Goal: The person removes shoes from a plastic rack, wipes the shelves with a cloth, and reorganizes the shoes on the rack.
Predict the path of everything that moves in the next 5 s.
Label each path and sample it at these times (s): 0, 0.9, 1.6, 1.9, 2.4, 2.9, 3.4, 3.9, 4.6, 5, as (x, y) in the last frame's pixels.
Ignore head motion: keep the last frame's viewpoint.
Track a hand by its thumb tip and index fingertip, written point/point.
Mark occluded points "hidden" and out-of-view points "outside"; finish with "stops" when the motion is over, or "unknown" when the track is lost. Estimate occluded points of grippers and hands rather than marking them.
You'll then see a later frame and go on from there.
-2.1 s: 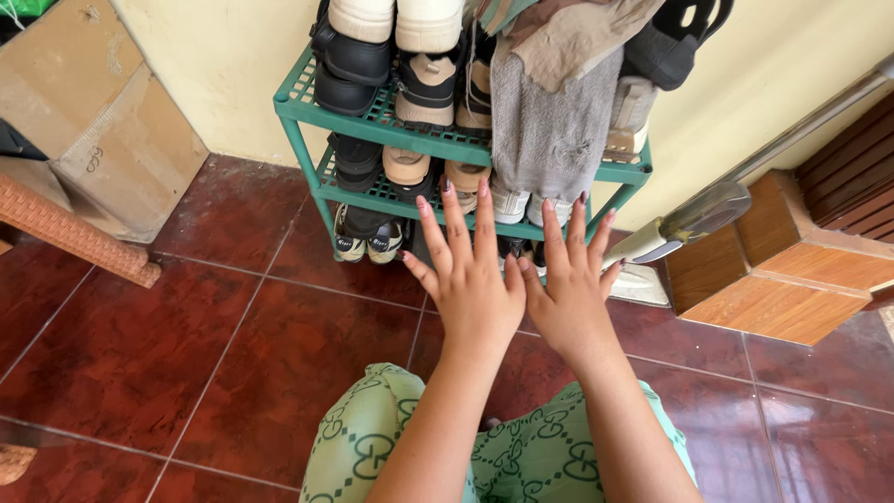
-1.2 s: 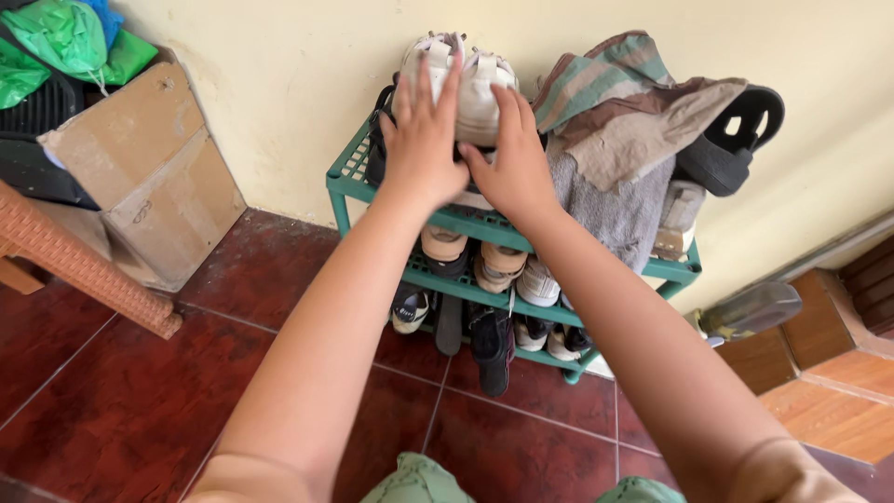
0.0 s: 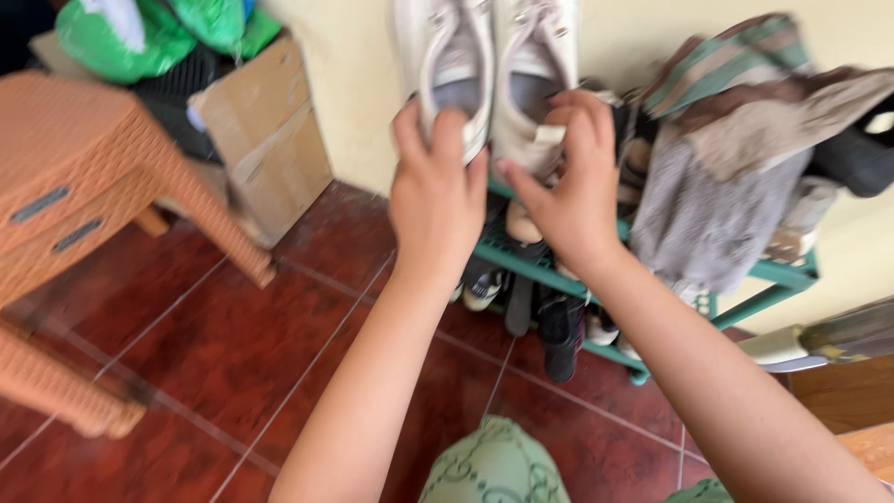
white sneaker: (447, 70) (354, 382) (365, 378) stops
white sneaker: (536, 77) (395, 365) (411, 371) stops
pair of black sandals: (504, 130) (504, 130) (504, 130) (504, 130) (518, 104) (432, 193) (212, 411) (238, 499) (255, 471) (255, 471)
left hand: (480, 155)/(458, 122) (379, 416)/(365, 411) (460, 284)/(437, 253) (514, 159)/(487, 113) (521, 161)/(476, 125) (446, 267)/(387, 261) (180, 459)/(221, 435) outside (378, 303)/(352, 281) (651, 217)/(618, 192)
right hand: (509, 162)/(554, 122) (414, 401)/(406, 392) (467, 272)/(467, 253) (527, 178)/(520, 169) (528, 166)/(524, 162) (455, 199)/(432, 217) (196, 437)/(228, 420) outside/(266, 474) (403, 263)/(415, 240) (668, 208)/(678, 188)

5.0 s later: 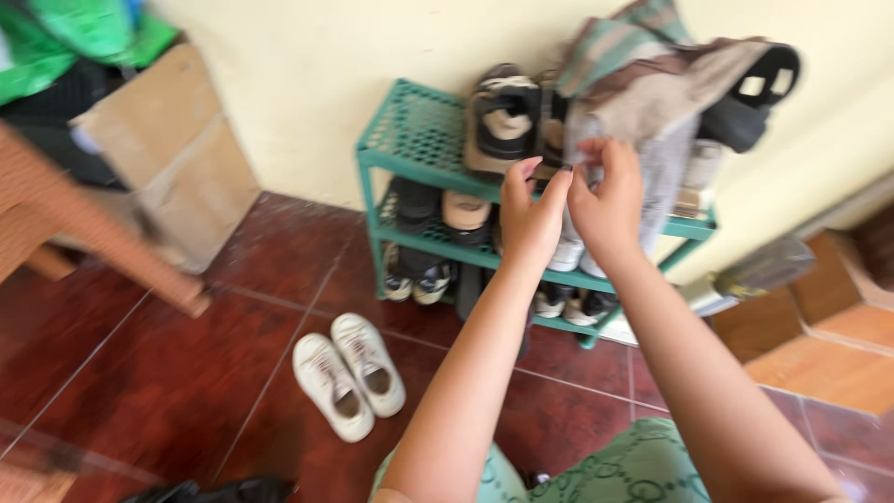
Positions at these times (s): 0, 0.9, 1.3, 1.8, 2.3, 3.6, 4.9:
green and brown striped cloth: (650, 70) (645, 85) (657, 81) (493, 200) (561, 301) (689, 362) (584, 252)
grey towel: (650, 175) (650, 175) (629, 198) (477, 283) (468, 292) (665, 390) (680, 373)
black clog: hidden hidden hidden (636, 126) (636, 126) (636, 126) (622, 105)
black clog: (750, 95) (750, 95) (750, 95) (750, 95) (750, 95) hidden (711, 102)
left hand: (562, 181)/(532, 163) (572, 223)/(567, 225) (560, 212)/(558, 213) (486, 209)/(451, 185) (471, 260)/(463, 260) (624, 321)/(612, 277) (550, 245)/(543, 203)
right hand: (575, 172)/(581, 152) (627, 120)/(689, 108) (665, 122)/(665, 120) (517, 233)/(516, 251) (578, 276)/(581, 264) (706, 328)/(730, 305) (625, 174)/(624, 125)

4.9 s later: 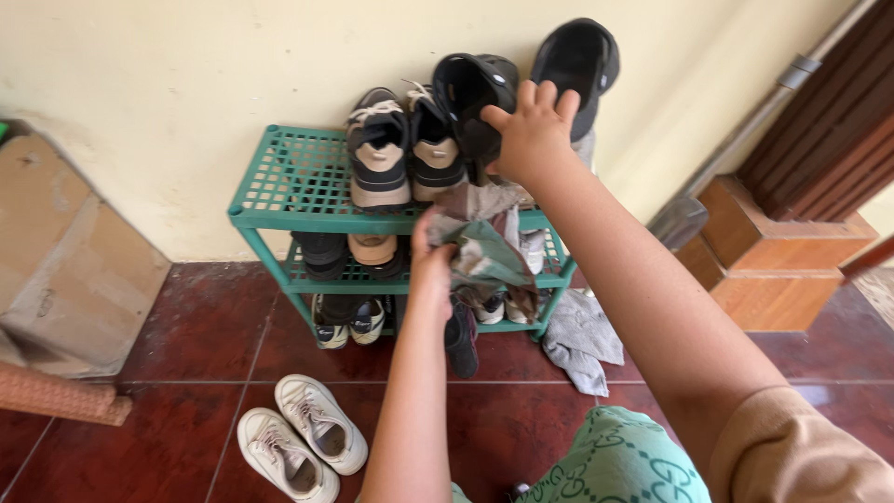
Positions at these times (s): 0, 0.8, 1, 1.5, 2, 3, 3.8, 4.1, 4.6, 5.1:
green and brown striped cloth: (486, 249) (503, 256) (516, 281) (543, 292) (547, 295) (620, 372) (714, 440) (704, 421) (651, 317) (533, 327)
black clog: (472, 101) (485, 107) (494, 160) (491, 170) (487, 178) (627, 208) (763, 481) (717, 490) stops
black clog: (576, 73) (594, 97) (598, 143) (613, 146) (578, 135) (724, 138) (788, 481) (736, 490) stops
left hand: (451, 250)/(436, 210) (462, 219)/(486, 225) (478, 220)/(497, 220) (516, 244)/(519, 233) (521, 249)/(520, 242) (629, 319)/(613, 284) (747, 457)/(714, 436) (744, 444)/(709, 412) (643, 321)/(647, 302) (511, 303)/(508, 288)
right hand: (503, 165)/(490, 116) (540, 170)/(525, 138) (564, 246)/(543, 216) (618, 264)/(627, 237) (592, 241)/(614, 208) (667, 224)/(685, 210) (753, 474)/(762, 478) (729, 456)/(741, 453) (660, 304)/(654, 290) (508, 190)/(524, 132)

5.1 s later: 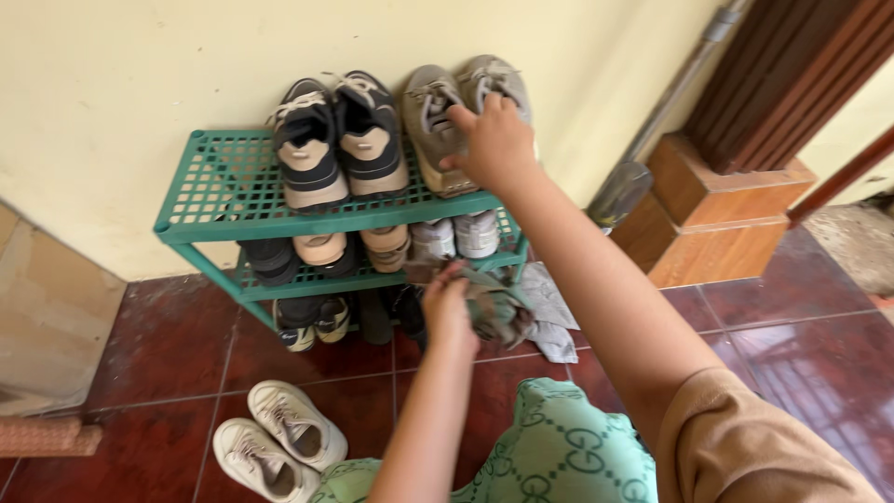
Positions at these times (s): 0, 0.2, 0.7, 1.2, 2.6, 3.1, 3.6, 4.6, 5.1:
green and brown striped cloth: (486, 300) (497, 300) (512, 304) (581, 286) (611, 298) (390, 281) (346, 265) outside outside
pair of taupe sneakers: (465, 119) (469, 119) (481, 116) (706, 228) outside hidden hidden hidden hidden
black and beige sneaker: (309, 145) (309, 145) (309, 145) (309, 145) (309, 145) (309, 145) (298, 143) (113, 373) outside
black and beige sneaker: (370, 136) (370, 136) (370, 136) (370, 136) (370, 136) (370, 136) (347, 117) (139, 306) outside
left hand: (463, 279)/(459, 265) (485, 285)/(480, 271) (497, 283)/(495, 270) (586, 308)/(591, 293) (601, 311)/(593, 290) (378, 270)/(383, 257) (361, 267)/(354, 253) (104, 468)/(86, 471) outside
right hand: (441, 168)/(450, 109) (437, 148)/(458, 115) (459, 145)/(475, 106) (740, 257)/(771, 239) (672, 312)/(686, 287) (379, 228)/(368, 176) (301, 175)/(315, 137) (153, 425)/(136, 401) outside

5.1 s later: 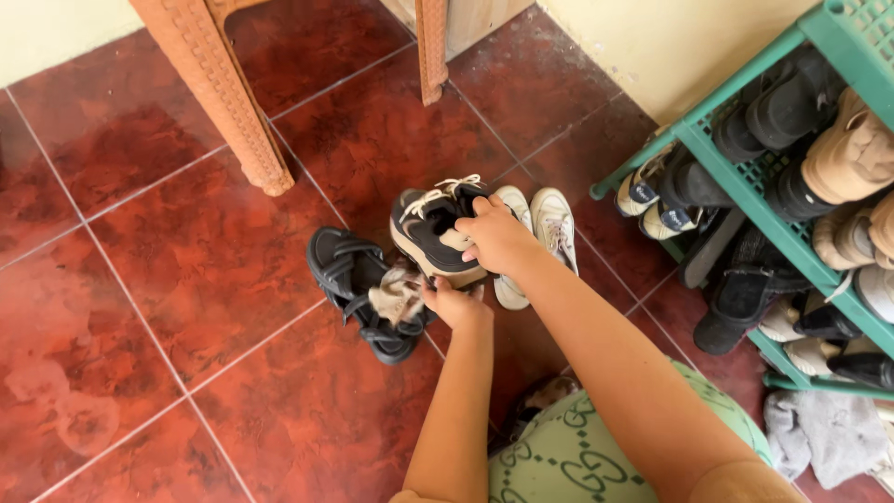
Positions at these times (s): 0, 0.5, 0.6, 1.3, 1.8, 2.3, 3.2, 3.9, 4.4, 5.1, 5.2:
green and brown striped cloth: (398, 296) (382, 264) (363, 251) (723, 217) outside outside outside outside (892, 344) outside outside
black and beige sneaker: (436, 235) (407, 208) stops
black and beige sneaker: (468, 203) (462, 190) stops
left hand: (440, 281)/(427, 279) (411, 253)/(411, 254) (405, 242)/(399, 238) (771, 155)/(776, 123) outside outside outside outside (845, 322)/outside outside outside
right hand: (470, 261)/(460, 236) (494, 255)/(477, 221) (502, 247)/(484, 213) (777, 185)/(798, 156) outside outside outside outside outside outside outside

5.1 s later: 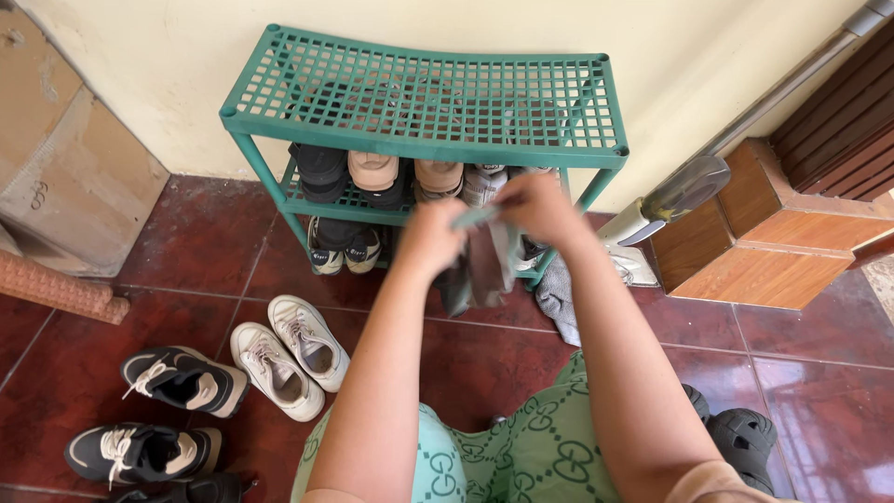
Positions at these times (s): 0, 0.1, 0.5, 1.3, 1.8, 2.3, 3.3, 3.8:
green and brown striped cloth: (482, 254) (455, 218) (480, 255) (480, 237) (561, 191) (568, 228) (572, 221) (572, 232)
left hand: (465, 232)/(470, 213) (408, 201)/(406, 182) (471, 225)/(457, 205) (438, 219)/(431, 202) (459, 211)/(448, 198) (270, 176)/(227, 160) (245, 176)/(254, 180) (246, 180)/(259, 184)
right hand: (511, 217)/(496, 205) (578, 193)/(575, 173) (497, 216)/(489, 185) (496, 211)/(481, 194) (576, 151)/(604, 139) (610, 195)/(634, 190) (622, 186)/(632, 171) (622, 190)/(634, 179)

